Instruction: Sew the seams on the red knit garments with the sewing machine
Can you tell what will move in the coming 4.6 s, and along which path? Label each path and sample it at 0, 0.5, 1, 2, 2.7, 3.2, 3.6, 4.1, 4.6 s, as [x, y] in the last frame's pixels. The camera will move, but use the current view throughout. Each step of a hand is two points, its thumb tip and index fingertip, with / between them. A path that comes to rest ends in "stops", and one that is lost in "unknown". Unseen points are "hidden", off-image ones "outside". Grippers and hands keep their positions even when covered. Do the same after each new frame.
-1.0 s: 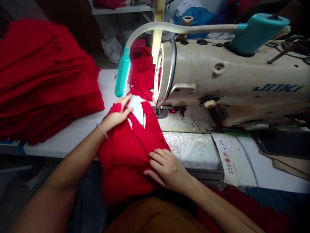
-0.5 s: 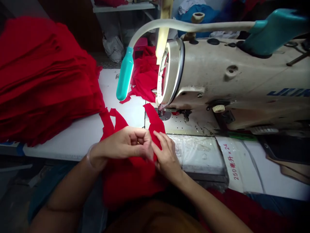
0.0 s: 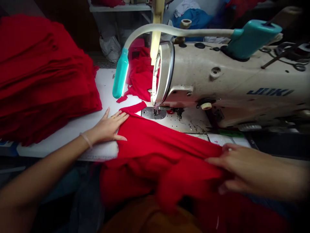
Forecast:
red knit garment: [157, 159] [149, 145] [152, 151] [150, 154] [144, 148] [145, 144] [144, 143] [145, 146] [145, 148]
left hand: [129, 139]/[130, 116] [136, 147]/[143, 119] [153, 186]/[156, 177] [151, 154]/[151, 155] [126, 126]/[124, 124] [154, 113]/[148, 114] [153, 112]/[149, 111] [152, 139]/[156, 137] [151, 140]/[159, 138]
right hand: [207, 179]/[197, 165] [168, 148]/[173, 154] [163, 180]/[163, 182] [165, 166]/[166, 162] [156, 176]/[141, 168] [163, 138]/[159, 138] [162, 138]/[158, 138] [163, 139]/[159, 138] [164, 141]/[161, 140]

